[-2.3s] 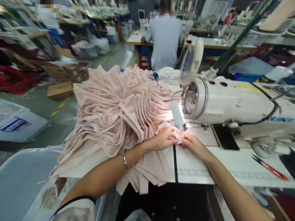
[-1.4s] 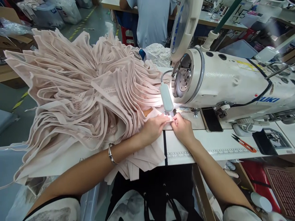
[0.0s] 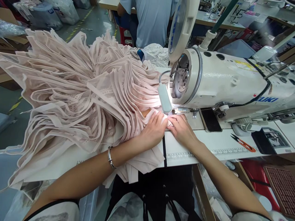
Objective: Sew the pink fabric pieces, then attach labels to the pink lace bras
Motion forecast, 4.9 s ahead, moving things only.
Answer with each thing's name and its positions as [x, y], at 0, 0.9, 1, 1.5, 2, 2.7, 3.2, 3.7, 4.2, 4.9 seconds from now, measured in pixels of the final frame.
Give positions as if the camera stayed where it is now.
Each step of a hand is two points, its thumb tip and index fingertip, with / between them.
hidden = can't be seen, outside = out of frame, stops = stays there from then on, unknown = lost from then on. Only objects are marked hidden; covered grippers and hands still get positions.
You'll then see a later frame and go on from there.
pink lace bra piece: [154, 114] [150, 119] [151, 118] [150, 118] [150, 119] [167, 122] [166, 123] stops
left hand: [163, 123]/[165, 124] [166, 125]/[170, 122] [166, 125]/[170, 121] [166, 124]/[170, 119] [166, 123]/[170, 117] [162, 120]/[162, 123] [162, 118]/[164, 117] [165, 121]/[164, 122] stops
right hand: [169, 124]/[165, 119] [177, 120]/[167, 115] [178, 121]/[167, 115] [178, 120]/[167, 115] [178, 120]/[166, 114] [178, 119]/[167, 117] [178, 120]/[167, 116] [171, 122]/[169, 123] [173, 121]/[169, 122] [178, 123]/[168, 125]

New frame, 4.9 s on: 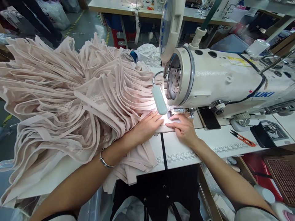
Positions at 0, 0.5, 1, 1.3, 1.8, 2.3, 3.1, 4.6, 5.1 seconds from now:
pink lace bra piece: [164, 125] [164, 126] [164, 125] [164, 125] [166, 125] [166, 125] [165, 125] [150, 101] hidden
pink lace bra piece: hidden hidden hidden hidden hidden hidden hidden [150, 145] [152, 130]
left hand: [157, 123]/[162, 124] [157, 122]/[162, 121] [160, 119]/[160, 120] [159, 119]/[158, 120] [158, 119]/[158, 120] [161, 117]/[161, 110] [161, 117]/[160, 110] [158, 111]/[161, 114] [133, 137]/[140, 133]
right hand: [176, 123]/[166, 126] [175, 123]/[165, 124] [176, 120]/[165, 119] [176, 120]/[164, 116] [175, 118]/[167, 111] [177, 119]/[169, 119] [177, 119]/[165, 113] [166, 125]/[163, 122] [172, 129]/[176, 134]

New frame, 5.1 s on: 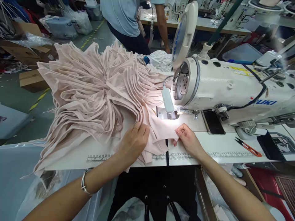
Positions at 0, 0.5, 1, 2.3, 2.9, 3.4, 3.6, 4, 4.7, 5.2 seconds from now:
pink lace bra piece: [158, 128] [165, 121] [162, 119] [159, 119] [158, 118] [154, 121] [154, 120] stops
left hand: [140, 131]/[146, 129] [159, 129]/[166, 127] [166, 132]/[171, 132] [165, 126]/[174, 123] [168, 128]/[174, 123] [168, 125]/[169, 127] [170, 128]/[173, 124] [170, 126]/[172, 124] [169, 126]/[172, 124] [170, 126]/[173, 121]
right hand: [176, 128]/[179, 133] [179, 128]/[177, 129] [182, 121]/[179, 122] [176, 121]/[175, 122] [174, 126]/[173, 122] [177, 122]/[170, 118] [178, 121]/[170, 117] [177, 121]/[170, 117] [180, 122]/[171, 117] [181, 121]/[170, 116]

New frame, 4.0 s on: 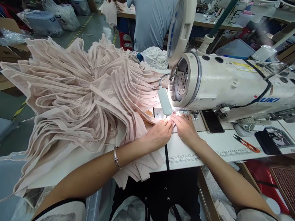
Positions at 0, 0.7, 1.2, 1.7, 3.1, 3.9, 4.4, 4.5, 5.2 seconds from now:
pink lace bra piece: [151, 120] [151, 120] [151, 119] [151, 119] [167, 126] stops
left hand: [168, 128]/[171, 125] [168, 128]/[171, 125] [169, 127]/[171, 122] [170, 127]/[172, 120] [164, 122]/[166, 123] [164, 124]/[163, 126] [161, 124]/[163, 125] [160, 123]/[163, 125] [164, 122]/[164, 120]
right hand: [175, 121]/[168, 117] [179, 122]/[169, 117] [179, 121]/[168, 116] [177, 121]/[167, 116] [174, 123]/[170, 122] [176, 125]/[170, 125] [177, 124]/[168, 126] [177, 124]/[168, 126] [177, 124]/[168, 121]

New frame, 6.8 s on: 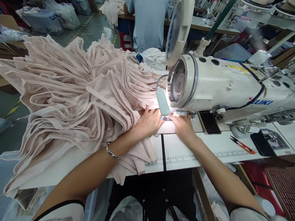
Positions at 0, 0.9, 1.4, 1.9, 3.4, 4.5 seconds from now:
pink lace bra piece: [167, 127] [166, 127] [164, 127] [152, 101] hidden hidden
pink lace bra piece: hidden hidden hidden [150, 140] [152, 122] [152, 122]
left hand: [163, 119]/[161, 115] [162, 120]/[160, 113] [159, 115]/[159, 116] [161, 106]/[163, 106] [153, 129]/[157, 131] [163, 131]/[165, 126]
right hand: [177, 121]/[167, 117] [174, 122]/[166, 115] [177, 123]/[167, 115] [171, 120]/[167, 116] [185, 124]/[181, 123] [179, 123]/[176, 122]

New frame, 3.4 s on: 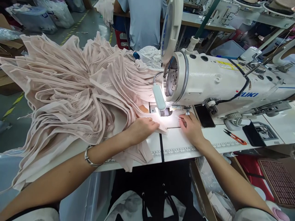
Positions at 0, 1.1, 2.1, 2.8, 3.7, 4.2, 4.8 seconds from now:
pink lace bra piece: [150, 118] [150, 118] [150, 115] [144, 122] [144, 121] [144, 120] [164, 121]
left hand: [151, 124]/[155, 126] [160, 126]/[163, 121] [160, 125]/[165, 122] [163, 123]/[163, 124] [163, 122]/[166, 117] [161, 121]/[165, 117] [159, 117]/[159, 120]
right hand: [182, 119]/[177, 118] [175, 118]/[173, 118] [167, 121]/[167, 120] [170, 118]/[164, 115] [172, 117]/[164, 113] stops

